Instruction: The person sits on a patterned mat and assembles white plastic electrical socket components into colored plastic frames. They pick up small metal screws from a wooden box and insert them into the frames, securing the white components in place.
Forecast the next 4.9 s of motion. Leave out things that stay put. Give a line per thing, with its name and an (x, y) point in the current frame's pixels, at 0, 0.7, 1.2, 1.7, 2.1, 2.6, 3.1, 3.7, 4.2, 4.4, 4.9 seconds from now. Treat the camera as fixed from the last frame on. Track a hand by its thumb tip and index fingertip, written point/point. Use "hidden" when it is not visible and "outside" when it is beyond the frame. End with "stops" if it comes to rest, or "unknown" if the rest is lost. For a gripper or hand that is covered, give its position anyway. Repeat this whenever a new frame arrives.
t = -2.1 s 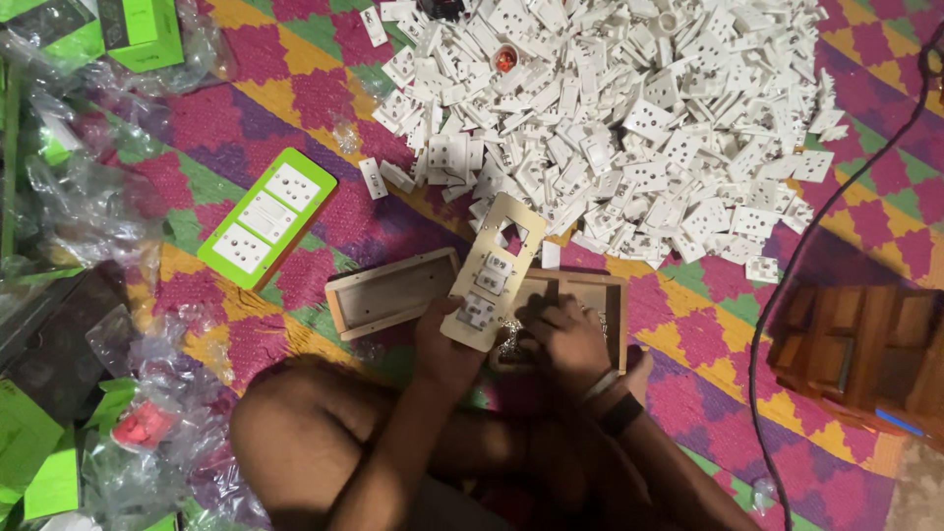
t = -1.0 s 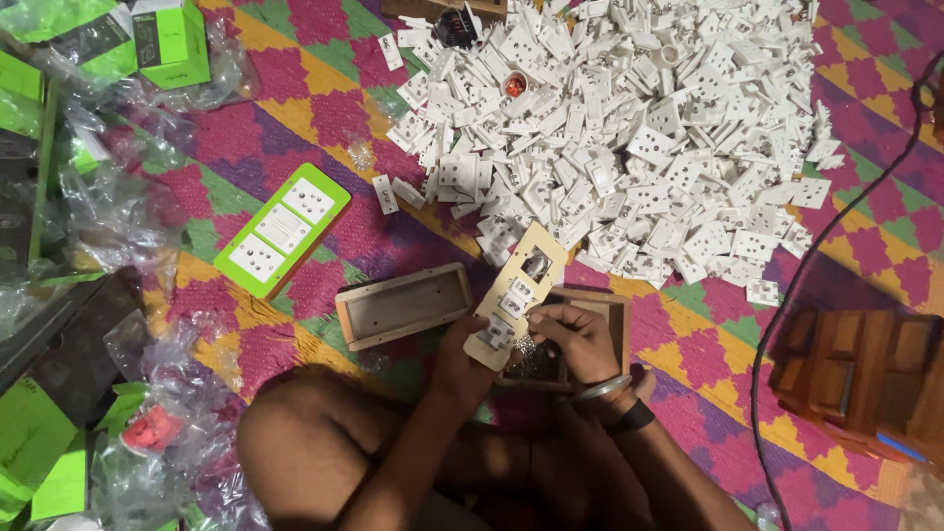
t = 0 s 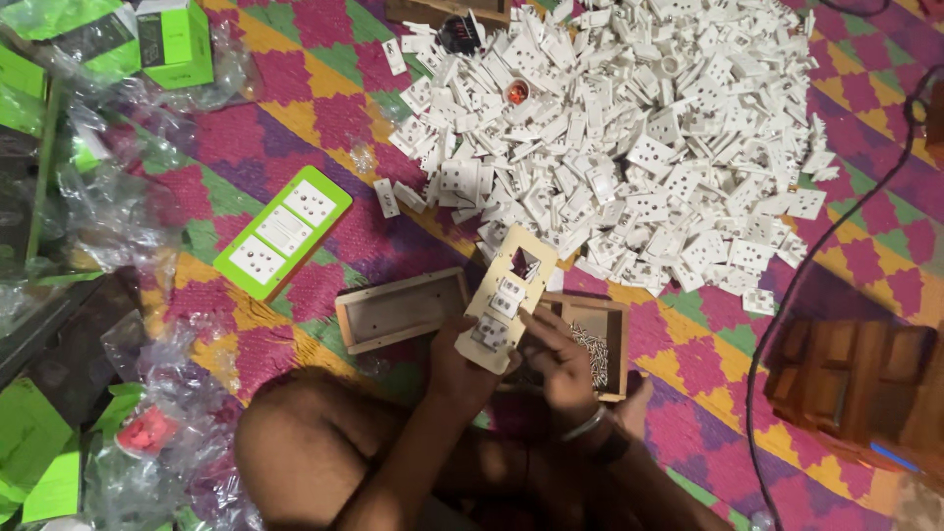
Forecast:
blue switchboard faceplate with cream back: (506, 299) (506, 296) (532, 306) (536, 313) (538, 316) (541, 323) (545, 326) (494, 286) (506, 294) (516, 303) (531, 312)
left hand: (469, 322)/(495, 314) (474, 325)/(490, 315) (503, 340)/(519, 300) (511, 346)/(530, 301) (514, 348)/(530, 304) (519, 353)/(537, 309) (522, 350)/(537, 312) (458, 312)/(466, 293) (473, 318)/(479, 293) (487, 322)/(489, 297) (510, 333)/(514, 310)
right hand: (541, 364)/(527, 326) (511, 372)/(514, 355) (555, 311)/(550, 301) (549, 306)/(547, 299) (545, 312)/(552, 302) (555, 304)/(563, 306) (582, 290)/(576, 296) (529, 368)/(527, 341) (526, 375)/(521, 371) (535, 350)/(529, 338) (536, 322)/(532, 311)

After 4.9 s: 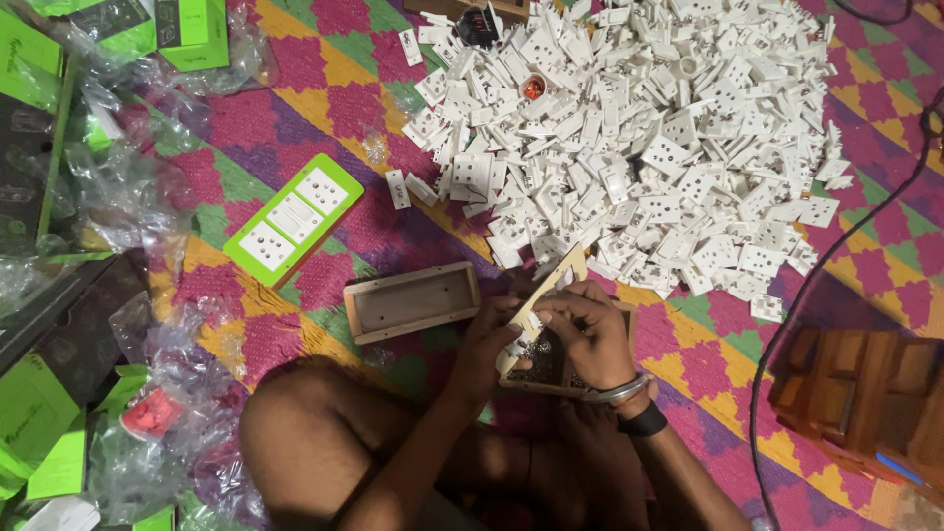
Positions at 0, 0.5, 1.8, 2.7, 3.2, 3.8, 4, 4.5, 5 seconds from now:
blue switchboard faceplate with cream back: (538, 308) (538, 307) (506, 319) (527, 297) (537, 304) (541, 305) stops
right hand: (543, 318)/(540, 307) (542, 319)/(543, 307) (568, 339)/(551, 325) (567, 330)/(561, 313) (549, 317)/(549, 310) (543, 318)/(541, 304) (544, 316)/(548, 305) (541, 313)/(546, 304) (558, 301)/(560, 306)

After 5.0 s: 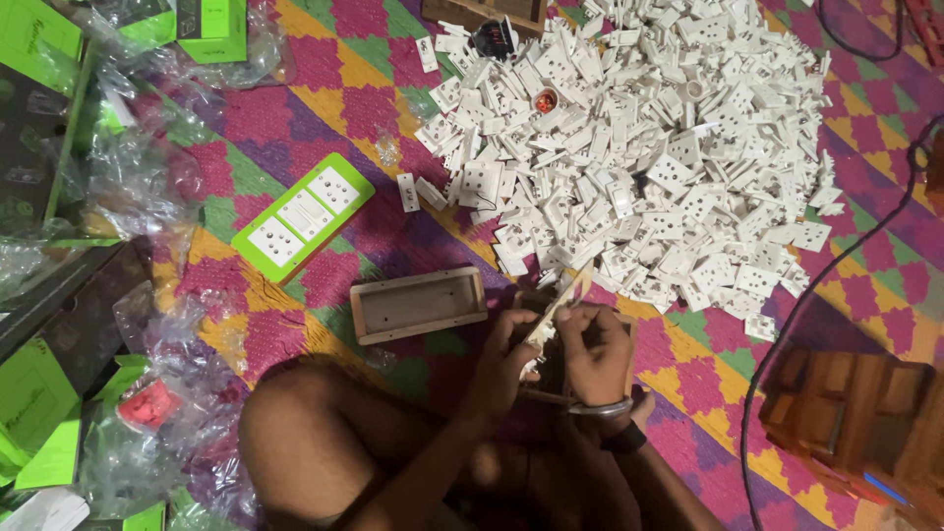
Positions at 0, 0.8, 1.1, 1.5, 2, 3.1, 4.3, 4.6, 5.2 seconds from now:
blue switchboard faceplate with cream back: (550, 320) (559, 321) (564, 324) (535, 331) (469, 293) (491, 311) (491, 307) (494, 315) (509, 321)
white socket module: hidden hidden hidden hidden hidden hidden (516, 287) (520, 293) (537, 305)
left hand: (535, 348)/(536, 323) (543, 353)/(543, 323) (545, 357)/(546, 327) (528, 375)/(521, 288) (488, 322)/(449, 258) (505, 332)/(472, 266) (492, 341)/(469, 265) (499, 345)/(477, 270) (509, 360)/(497, 280)
right hand: (565, 315)/(566, 320) (562, 329)/(582, 327) (566, 333)/(585, 323) (582, 323)/(582, 346) (614, 377)/(611, 356) (656, 233)/(661, 256) (569, 361)/(575, 339) (586, 364)/(574, 343) (589, 376)/(591, 368)

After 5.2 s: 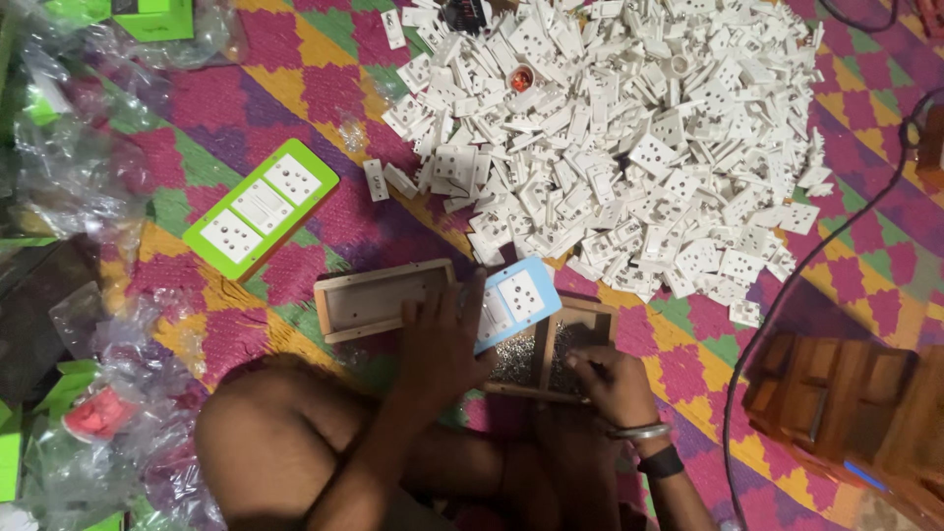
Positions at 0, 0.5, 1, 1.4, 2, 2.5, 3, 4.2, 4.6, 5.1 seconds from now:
blue switchboard faceplate with cream back: (491, 313) (498, 324) (503, 328) (504, 329) (488, 313) (503, 331) (508, 335) (513, 349) (460, 302) (454, 301)
white socket module: (521, 295) (530, 310) (533, 310) (534, 311) (513, 296) (535, 317) (538, 322) (542, 327) (469, 267) (469, 261)
left hand: (492, 352)/(477, 269) (495, 364)/(491, 284) (501, 365)/(494, 286) (500, 365)/(493, 286) (493, 357)/(470, 274) (501, 369)/(499, 288) (503, 372)/(508, 292) (509, 380)/(550, 337) (461, 314)/(453, 256) (438, 305)/(455, 268)
right hand: (575, 364)/(577, 356) (553, 335)/(545, 324) (545, 329)/(572, 322) (546, 326)/(550, 316) (558, 363)/(558, 359) (595, 337)/(576, 323) (552, 313)/(549, 306) (566, 316)/(562, 322) (534, 338)/(530, 332) (498, 365)/(490, 344)

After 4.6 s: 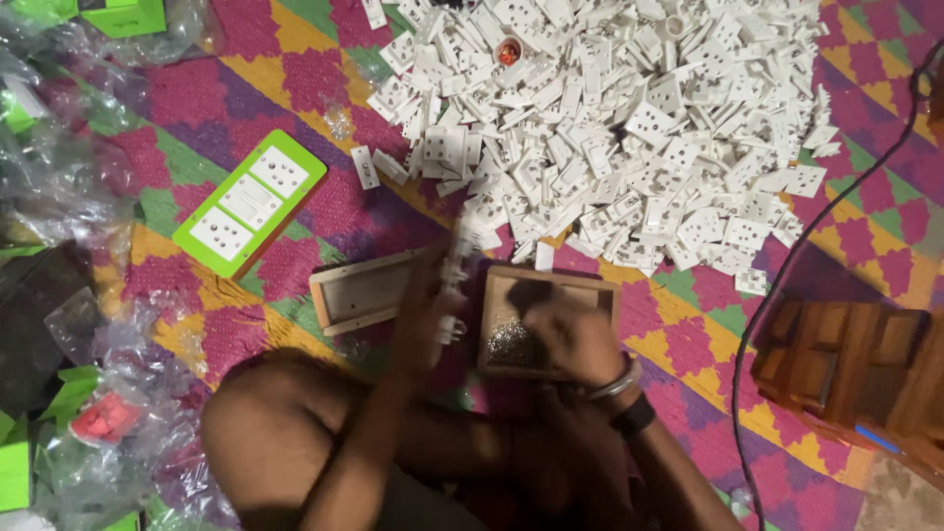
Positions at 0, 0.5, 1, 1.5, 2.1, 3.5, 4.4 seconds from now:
blue switchboard faceplate with cream back: (456, 283) (451, 283) (469, 295) (490, 307) (493, 308) (493, 315) (486, 309)
white socket module: (463, 246) (464, 240) (488, 256) (513, 269) (516, 271) (517, 275) (506, 264)
left hand: (457, 295)/(447, 237) (435, 287)/(450, 248) (453, 295)/(495, 280) (469, 305)/(493, 263) (474, 306)/(499, 272) (466, 305)/(509, 286) (460, 299)/(501, 287)
right hand: (534, 316)/(530, 310) (499, 346)/(491, 325) (509, 333)/(508, 329) (536, 283)/(531, 287) (536, 280)/(529, 282) (536, 290)/(539, 279) (528, 331)/(517, 300)

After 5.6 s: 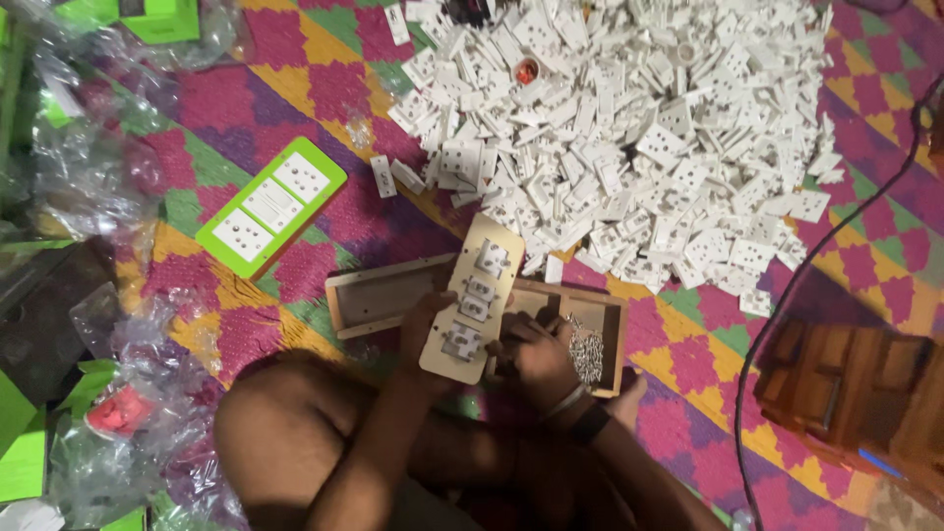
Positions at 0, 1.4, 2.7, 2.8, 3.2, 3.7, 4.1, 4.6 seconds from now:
blue switchboard faceplate with cream back: (472, 299) (519, 344) stops
white socket module: (491, 258) (545, 314) stops
left hand: (448, 292)/(491, 277) (520, 344)/(540, 300) (526, 349)/(540, 299) stops
right hand: (498, 372)/(494, 348) (561, 311)/(558, 302) (555, 309)/(563, 301) (555, 308)/(564, 303) (554, 309)/(561, 302) (555, 308)/(562, 303) (561, 303)/(566, 298) (555, 311)/(560, 301)

